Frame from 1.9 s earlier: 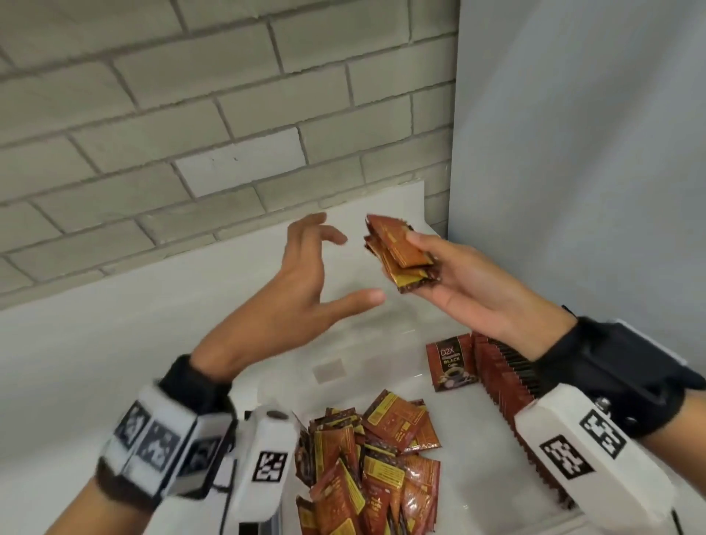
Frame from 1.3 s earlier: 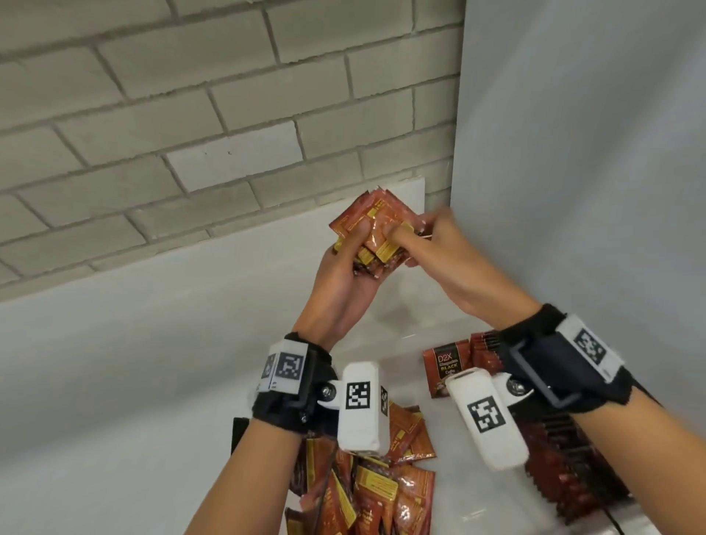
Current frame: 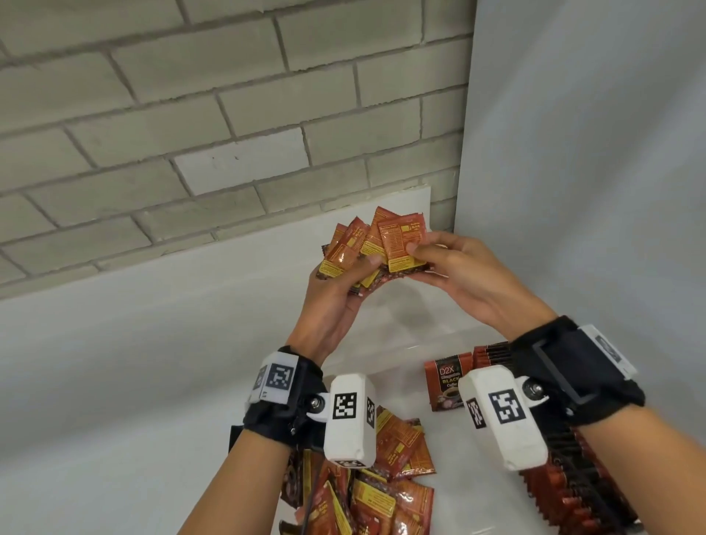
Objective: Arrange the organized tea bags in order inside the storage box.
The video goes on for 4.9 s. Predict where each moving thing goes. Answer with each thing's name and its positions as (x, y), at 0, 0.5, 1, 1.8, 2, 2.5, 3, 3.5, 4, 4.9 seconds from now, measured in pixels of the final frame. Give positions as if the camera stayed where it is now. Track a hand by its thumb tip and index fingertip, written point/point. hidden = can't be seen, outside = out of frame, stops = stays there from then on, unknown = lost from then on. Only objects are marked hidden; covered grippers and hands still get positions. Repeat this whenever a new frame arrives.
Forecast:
bunch of red-orange sachets: (373, 250) (384, 261) (390, 262) (390, 266) (380, 274) (393, 292) (390, 290) (420, 297) (437, 331) (421, 329)
left hand: (377, 256)/(376, 236) (374, 255)/(382, 235) (366, 259)/(383, 239) (383, 256)/(400, 245) (387, 273)/(403, 254) (406, 260)/(423, 254) (371, 236)/(429, 260) (406, 242)/(459, 273) (448, 321)/(464, 316) (446, 318)/(463, 294)
right hand: (407, 245)/(403, 241) (407, 248)/(398, 242) (412, 256)/(406, 252) (402, 261)/(399, 253) (390, 271)/(391, 268) (378, 336)/(343, 276) (372, 336)/(364, 257) (391, 336)/(399, 267) (477, 337)/(471, 323) (506, 345)/(489, 329)

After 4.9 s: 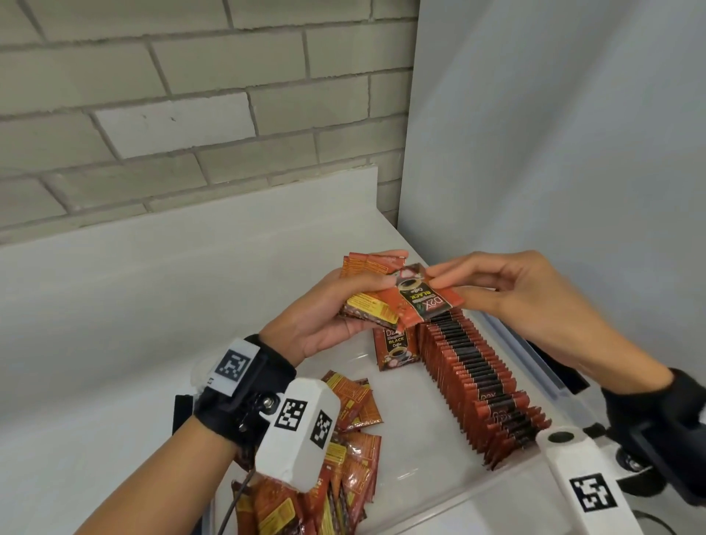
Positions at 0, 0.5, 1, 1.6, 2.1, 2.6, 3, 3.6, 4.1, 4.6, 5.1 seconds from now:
bunch of red-orange sachets: (370, 289) (345, 265) (324, 257) (326, 258) (332, 260) (348, 265) (352, 272) (332, 256) stops
red D2X sachet: (422, 296) (399, 256) (394, 328) (395, 345) (397, 345) (397, 345) (397, 345) (397, 345) hidden hidden hidden
red D2X sachet: hidden hidden hidden hidden hidden (364, 271) (371, 248) (379, 254) (396, 369) (393, 349) (393, 350)
left hand: (393, 276)/(408, 256) (373, 255)/(379, 234) (332, 226)/(341, 229) (334, 228)/(345, 233) (343, 246)/(343, 231) (368, 250)/(370, 228) (356, 232)/(380, 245) (360, 243)/(364, 220) (330, 221)/(343, 218) stops
right hand: (445, 296)/(430, 283) (416, 281)/(412, 283) (407, 311)/(402, 309) (402, 330)/(398, 328) (403, 319)/(400, 318) (374, 264)/(374, 250) (399, 250)/(396, 237) (393, 241)/(381, 248) (392, 366)/(396, 357) (399, 316)/(389, 320) (410, 320)/(404, 328)

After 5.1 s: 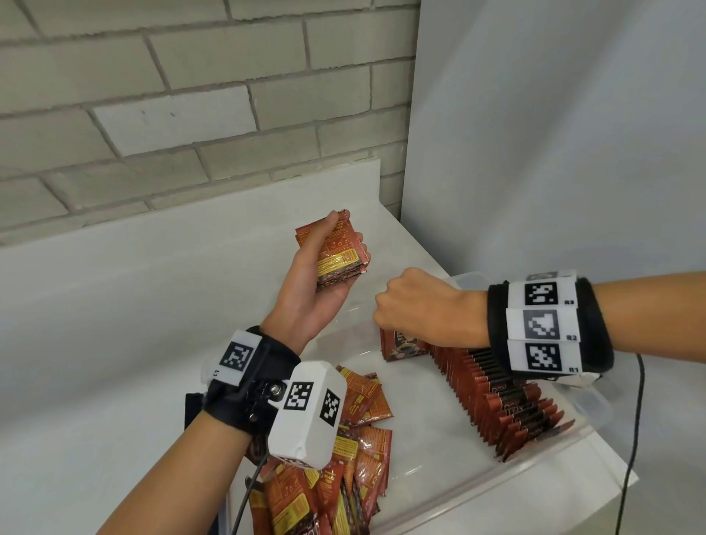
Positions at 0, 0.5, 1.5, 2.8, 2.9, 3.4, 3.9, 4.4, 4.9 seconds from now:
bunch of red-orange sachets: (335, 249) (340, 251) (351, 266) (328, 251) (328, 251) (332, 252) (333, 254) (343, 255) (348, 273)
red D2X sachet: hidden hidden (398, 271) (412, 365) (413, 362) (401, 348) (397, 350) (407, 340) (407, 340)
left hand: (339, 216)/(351, 216) (341, 231)/(351, 215) (383, 254)/(396, 246) (327, 214)/(342, 219) (330, 214)/(345, 220) (335, 214)/(350, 222) (336, 217)/(355, 223) (351, 237)/(363, 226) (334, 214)/(380, 232)
right hand: (418, 313)/(412, 322) (388, 320)/(421, 293) (403, 247)/(397, 247) (412, 356)/(421, 344) (408, 339)/(409, 337) (398, 314)/(392, 319) (409, 322)/(406, 324) (375, 297)/(394, 292) (381, 252)/(387, 251)

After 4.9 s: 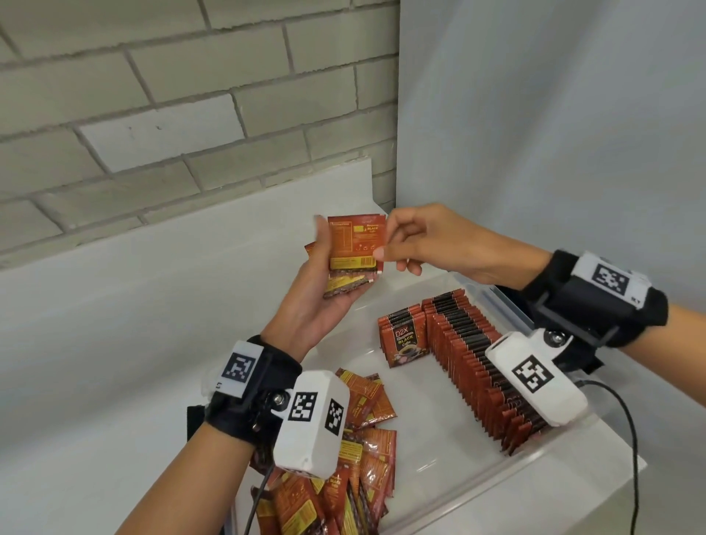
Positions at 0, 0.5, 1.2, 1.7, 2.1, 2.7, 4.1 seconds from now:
bunch of red-orange sachets: (342, 276) (342, 268) (325, 261) (329, 258) (331, 259) (335, 258) hidden
red D2X sachet: (356, 243) (379, 268) (373, 261) (413, 366) (406, 347) (407, 352) (411, 343)
left hand: (323, 218)/(372, 232) (371, 249)/(383, 244) (348, 229)/(360, 227) (332, 225)/(347, 228) (334, 227)/(349, 229) (333, 232)/(350, 233) (360, 240)/(378, 237)
right hand: (374, 253)/(380, 251) (397, 252)/(386, 246) (384, 264)/(379, 259) (409, 352)/(408, 341) (403, 312)/(396, 314) (402, 317)/(397, 319) (394, 237)/(366, 208)

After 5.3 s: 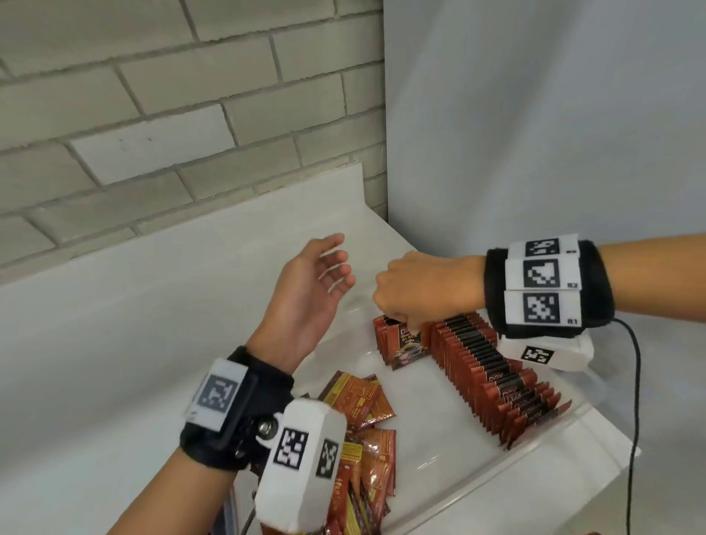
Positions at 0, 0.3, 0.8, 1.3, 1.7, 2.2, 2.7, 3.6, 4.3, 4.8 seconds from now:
bunch of red-orange sachets: hidden hidden hidden (342, 418) (342, 418) (321, 416) (307, 404) (318, 239) (322, 235) (323, 236)
left hand: (335, 240)/(346, 238) (366, 322)/(364, 306) (379, 376)/(401, 356) (356, 365)/(374, 347) (308, 425)/(351, 409) (290, 473)/(308, 469) (305, 384)/(321, 391) (308, 191)/(347, 212) (315, 237)/(321, 222) (317, 234)/(322, 223)
right hand: (405, 323)/(406, 312) (394, 320)/(388, 317) (412, 350)/(428, 345) (400, 368)/(393, 372) (349, 385)/(358, 374) (344, 415)/(348, 397) (345, 375)/(322, 368) (322, 255)/(302, 226) (339, 221)/(347, 211) (347, 224)/(345, 211)

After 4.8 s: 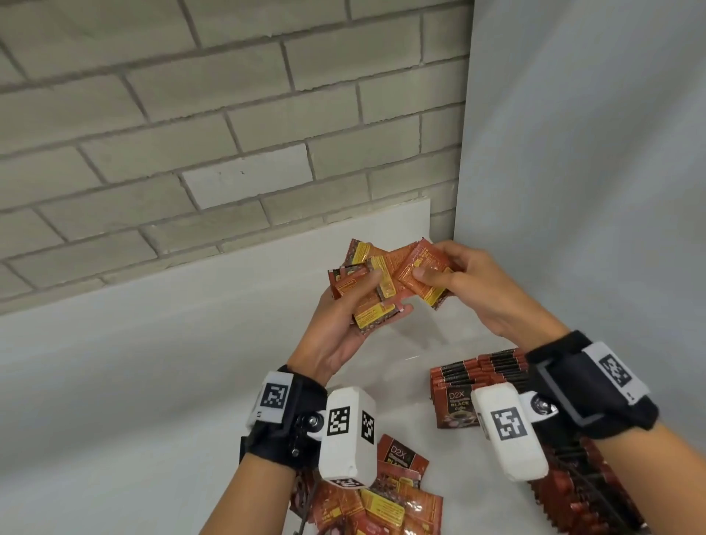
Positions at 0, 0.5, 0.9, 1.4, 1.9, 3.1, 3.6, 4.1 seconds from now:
bunch of red-orange sachets: (388, 282) (385, 275) (378, 291) (388, 277) (387, 281) (407, 276) (383, 298) (388, 307)
left hand: (382, 278)/(388, 264) (378, 278)/(377, 263) (372, 275)/(376, 271) (364, 271)/(378, 267) (376, 288)/(363, 243) (363, 260)/(380, 269) (403, 304)/(419, 283) (412, 311)/(419, 304)
right hand: (412, 269)/(412, 256) (415, 259)/(413, 253) (392, 292)/(387, 284) (404, 270)/(404, 261) (401, 281)/(394, 282) (411, 267)/(402, 265) (388, 285)/(376, 289) (373, 367)/(348, 288)

